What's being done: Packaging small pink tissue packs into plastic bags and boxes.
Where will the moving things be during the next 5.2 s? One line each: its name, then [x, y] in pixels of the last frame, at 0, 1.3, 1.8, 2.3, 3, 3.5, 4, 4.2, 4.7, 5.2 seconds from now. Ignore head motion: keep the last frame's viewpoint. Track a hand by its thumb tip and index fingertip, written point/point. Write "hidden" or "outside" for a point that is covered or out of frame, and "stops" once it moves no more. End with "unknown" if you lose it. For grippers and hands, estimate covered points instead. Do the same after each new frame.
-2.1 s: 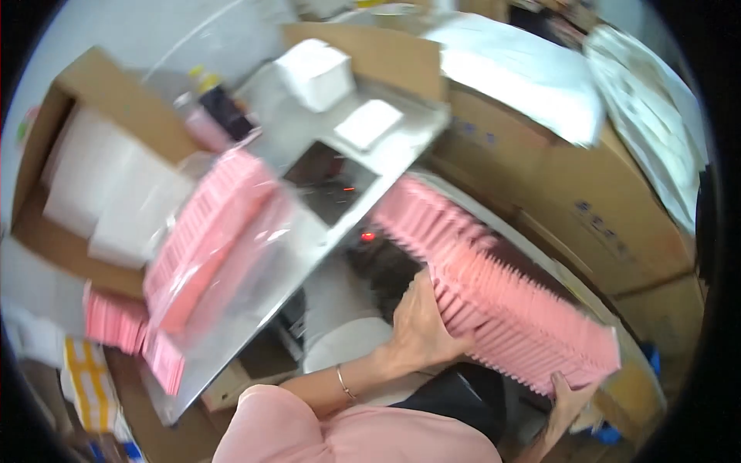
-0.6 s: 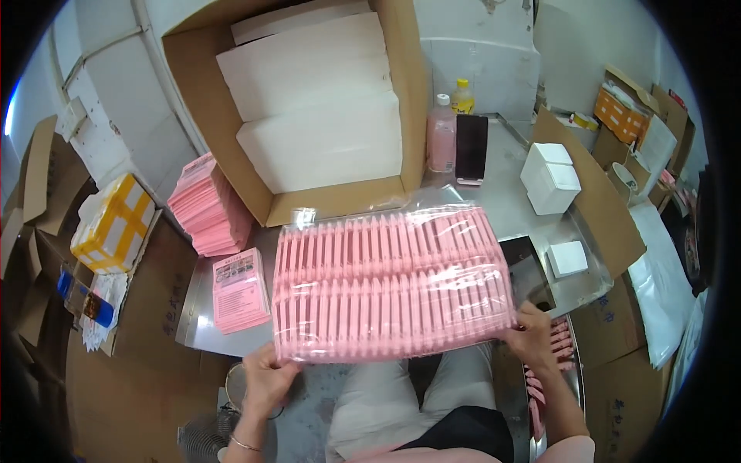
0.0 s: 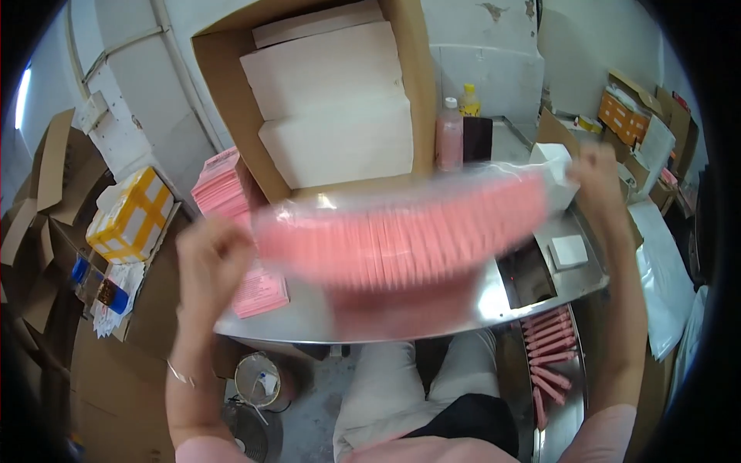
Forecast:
clear plastic bag of pink tissue packs: [399, 237] [625, 430] hidden outside hidden hidden outside hidden outside outside
left hand: [239, 247]/[245, 242] [548, 325]/[563, 308] unknown
right hand: [570, 167]/[580, 176] [575, 446]/[590, 453] outside outside unknown

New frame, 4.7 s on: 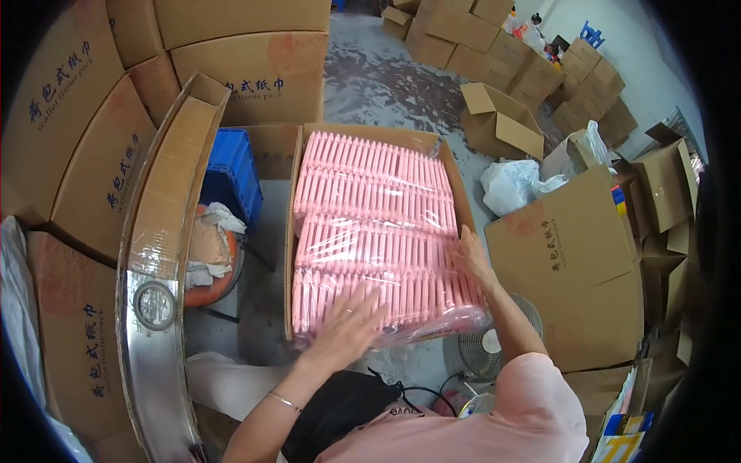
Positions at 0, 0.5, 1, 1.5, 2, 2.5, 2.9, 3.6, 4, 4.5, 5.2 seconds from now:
clear plastic bag of pink tissue packs: [388, 280] [383, 279] [372, 277] [376, 272] [337, 343] hidden hidden hidden hidden hidden hidden
roll of tape: [155, 306] [155, 306] [155, 306] [155, 306] [155, 306] [179, 430] outside outside stops
left hand: [376, 332]/[381, 301] [382, 333]/[387, 307] [370, 339]/[377, 299] [362, 338]/[358, 310] [239, 402]/[220, 389] outside outside outside outside outside outside
right hand: [444, 243]/[458, 240] [437, 221]/[440, 201] [437, 323]/[445, 280] [430, 313]/[432, 273] [199, 283]/[186, 245] [171, 409]/[163, 402] outside unknown

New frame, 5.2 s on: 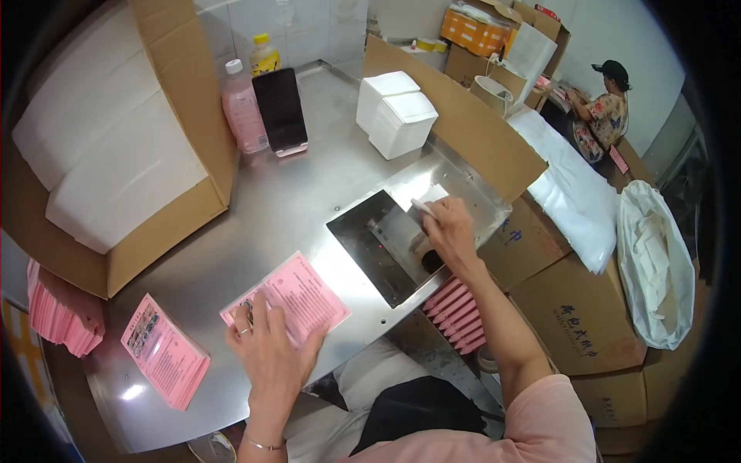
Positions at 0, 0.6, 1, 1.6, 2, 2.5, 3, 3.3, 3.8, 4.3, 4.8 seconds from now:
double stack of white tissues: [396, 113] [396, 113] [396, 113] [396, 113] [396, 113] [396, 113] [386, 115] [403, 139] [437, 169] stops
pink printed tissue wrapper: [289, 306] [302, 311] [304, 309] [302, 309] [314, 313] [315, 264] [401, 243] [401, 243] hidden hidden hidden
pink printed tissue wrapper: [164, 351] [164, 351] [164, 351] [164, 351] [164, 351] [164, 351] [159, 342] [171, 359] [149, 354] [304, 315] [329, 282]
folded white tissues: [428, 204] [402, 111] [406, 109] [401, 108] [415, 107] hidden hidden hidden hidden hidden hidden
left hand: [307, 326]/[277, 307] [320, 333]/[298, 320] [319, 334]/[300, 319] [314, 325]/[291, 315] [314, 330]/[299, 314] [343, 348]/[321, 297] [173, 379]/[164, 365] [166, 378]/[163, 373] [150, 365]/[148, 364] [314, 330]/[303, 329] [358, 330]/[312, 277]
right hand: [426, 219]/[425, 210] [405, 119]/[406, 113] [403, 119]/[409, 125] [399, 121]/[405, 123] [422, 125]/[418, 109] [316, 292]/[309, 273] [400, 76]/[397, 79] [373, 97]/[389, 109] [450, 152]/[452, 145] [455, 191]/[453, 177] [323, 318]/[312, 303]

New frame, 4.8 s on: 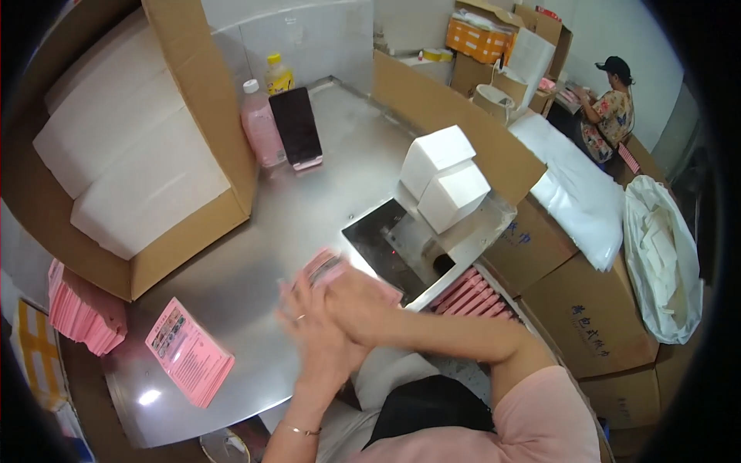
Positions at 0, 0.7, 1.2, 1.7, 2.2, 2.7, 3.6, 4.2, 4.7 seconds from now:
pink printed tissue wrapper: [342, 284] [338, 299] [340, 301] [351, 301] [349, 306] [356, 300] [360, 301] [379, 260] [414, 249]
folded white tissues: hidden [455, 180] [454, 180] [451, 182] [493, 168] hidden hidden hidden hidden
folded white tissues: hidden hidden hidden hidden hidden [453, 177] [416, 204] hidden hidden
left hand: [369, 328]/[325, 279] [354, 323]/[329, 308] [344, 319]/[330, 307] [349, 325]/[344, 305] [342, 341]/[324, 304] [346, 337]/[331, 302] [348, 336]/[336, 298] [330, 397]/[332, 362] unknown
right hand: [337, 318]/[326, 305] [449, 197]/[451, 195] [448, 199]/[449, 195] [456, 198]/[452, 179] [489, 201]/[488, 174] [447, 195]/[448, 188] [429, 240]/[417, 220] [382, 268]/[382, 263] [428, 158]/[434, 146]

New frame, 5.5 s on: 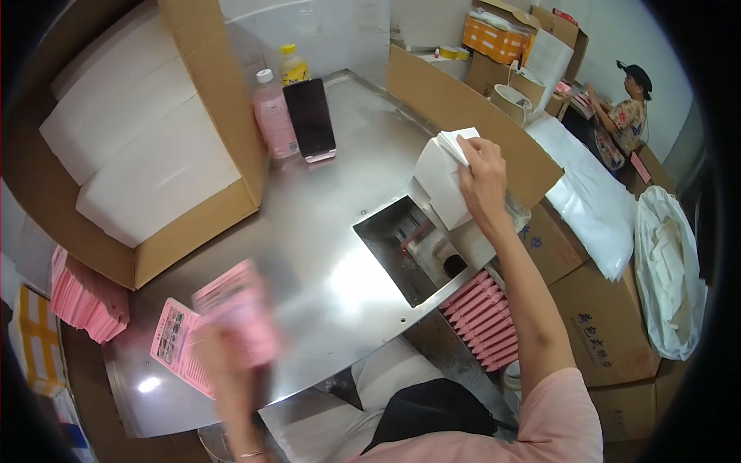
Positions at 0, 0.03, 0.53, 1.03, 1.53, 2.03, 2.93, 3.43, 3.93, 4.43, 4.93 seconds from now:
pink printed tissue wrapper: [237, 315] [270, 307] [321, 275] [321, 292] [326, 296] [364, 306] [429, 249] [429, 249] hidden hidden hidden
pink printed tissue wrapper: [185, 345] [185, 345] [185, 345] [185, 345] [185, 345] [185, 345] [199, 344] [331, 310] [355, 283] [356, 294] [361, 294]
folded white tissues: [456, 146] [455, 147] [396, 227] [329, 309] hidden hidden hidden hidden hidden hidden hidden
folded white tissues: hidden hidden hidden hidden [458, 147] [422, 174] hidden hidden hidden hidden hidden
folded white tissues: hidden hidden hidden hidden hidden hidden hidden hidden hidden [472, 180] [367, 300]
left hand: [235, 339]/[232, 336] [267, 339]/[262, 335] [366, 325]/[324, 275] [338, 336]/[306, 290] [344, 320]/[316, 293] [363, 334]/[345, 303] [188, 356]/[180, 352] [333, 332]/[342, 309] [374, 331]/[347, 286] [370, 325]/[345, 298] [365, 335]/[350, 288]
right hand: [462, 160]/[456, 142] [458, 168]/[451, 147] [340, 301]/[323, 276] [341, 335]/[323, 320] [445, 160]/[453, 149] [437, 202]/[427, 177] [461, 201]/[464, 191] [472, 198]/[469, 183] [359, 312]/[349, 300] [462, 199]/[463, 195] [369, 320]/[356, 305]

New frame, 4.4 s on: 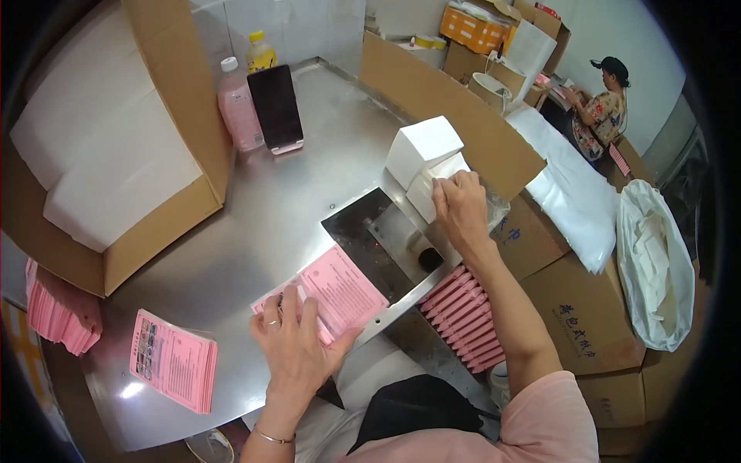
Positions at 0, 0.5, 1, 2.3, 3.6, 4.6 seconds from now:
pink printed tissue wrapper: [324, 297] [331, 297] [392, 242] hidden hidden hidden
pink printed tissue wrapper: [174, 360] [174, 360] [168, 367] [349, 304] [338, 294] [403, 247]
pink printed tissue wrapper: hidden hidden hidden [177, 365] [177, 365] [177, 341]
folded white tissues: [447, 171] [338, 301] hidden hidden hidden hidden
folded white tissues: hidden hidden hidden [444, 186] [331, 343] hidden
left hand: [343, 327]/[314, 301] [338, 338]/[318, 291] [180, 389]/[161, 372] [347, 331]/[337, 318] [327, 337]/[313, 293] [190, 368]/[185, 357]
right hand: [436, 192]/[438, 187] [341, 322]/[327, 307] [418, 214]/[418, 202] [443, 211]/[437, 186] [351, 351]/[332, 337] [432, 197]/[436, 197]

